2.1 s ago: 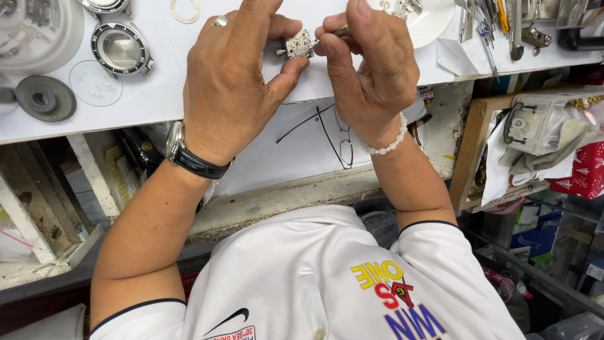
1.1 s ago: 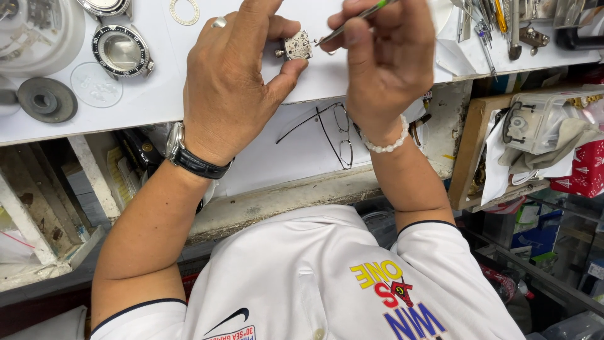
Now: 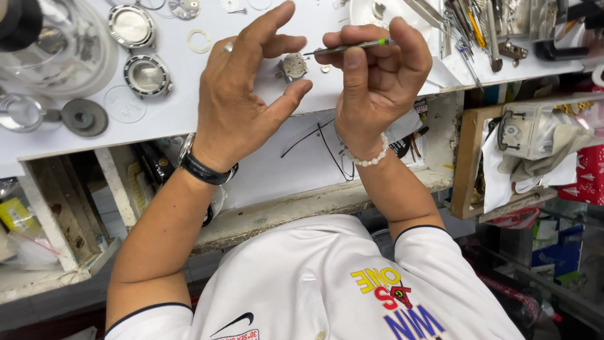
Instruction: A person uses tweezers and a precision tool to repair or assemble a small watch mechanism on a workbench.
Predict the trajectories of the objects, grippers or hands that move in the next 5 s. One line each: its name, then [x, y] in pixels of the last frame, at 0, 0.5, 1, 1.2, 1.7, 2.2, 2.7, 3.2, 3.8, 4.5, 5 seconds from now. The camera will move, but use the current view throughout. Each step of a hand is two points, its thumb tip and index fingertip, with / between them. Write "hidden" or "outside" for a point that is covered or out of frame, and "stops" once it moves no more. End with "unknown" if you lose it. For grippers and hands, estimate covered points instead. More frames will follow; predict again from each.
precision screwdriver with green band: [349, 47] [349, 44] [367, 32] [365, 32] [359, 38] [334, 46] [328, 51] [328, 49] [315, 59] stops
left hand: [309, 80]/[283, 14] [302, 79]/[276, 7] [300, 80]/[275, 9] [306, 91]/[281, 9] [308, 89]/[278, 10] [308, 87]/[276, 42] [294, 81]/[279, 53] [294, 81]/[278, 54] [295, 80]/[277, 53] [296, 83]/[277, 53] [296, 82]/[276, 48]
right hand: [360, 49]/[400, 23] [361, 51]/[396, 32] [380, 39]/[418, 7] [375, 38]/[413, 8] [370, 43]/[406, 18] [341, 50]/[370, 21] [328, 54]/[352, 29] [327, 52]/[349, 29] [319, 58]/[334, 42] [314, 59]/[332, 42] [312, 59]/[331, 45]

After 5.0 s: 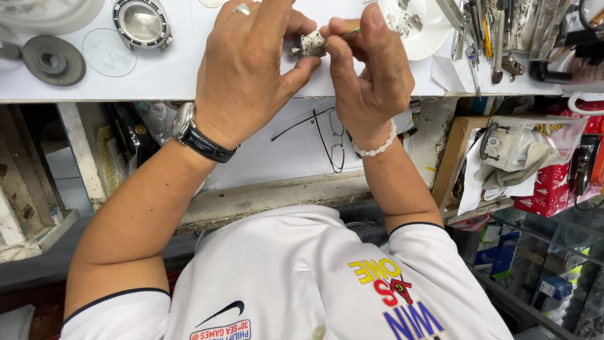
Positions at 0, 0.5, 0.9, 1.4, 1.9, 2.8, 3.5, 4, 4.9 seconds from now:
precision screwdriver with green band: [345, 36] [348, 36] [354, 33] [355, 35] [357, 35] [430, 61] hidden hidden hidden
steel tweezers: [450, 12] [450, 12] [450, 12] [450, 12] [450, 12] [450, 12] hidden hidden [367, 107]
left hand: [312, 63]/[303, 20] [313, 64]/[304, 5] [314, 64]/outside [313, 62]/outside [315, 65]/outside [321, 58]/outside [313, 51]/outside [302, 55]/outside [309, 56]/outside
right hand: [337, 39]/[371, 26] [352, 36]/[386, 13] [358, 37]/[393, 4] [355, 35]/[389, 8] [352, 37]/[390, 12] [433, 80]/[451, 81] [452, 57]/[465, 55] unknown

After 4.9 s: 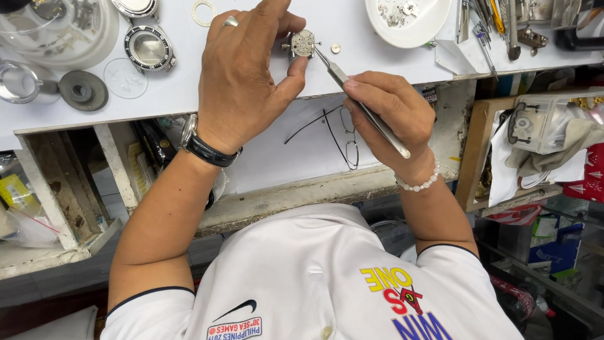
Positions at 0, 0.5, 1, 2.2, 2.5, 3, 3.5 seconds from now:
steel tweezers: [361, 101] [398, 92] [414, 97] [356, 110] [367, 113] [396, 97] [368, 97]
left hand: [299, 58]/outside [297, 61]/outside [305, 61]/outside [299, 53]/[312, 43] [299, 62]/[307, 9] [302, 62]/outside [297, 65]/outside
right hand: [350, 96]/[348, 87] [382, 77]/[389, 69] [388, 86]/[403, 68] [342, 102]/[342, 96] [357, 103]/[359, 100] [380, 91]/[393, 76] [354, 91]/[361, 81]

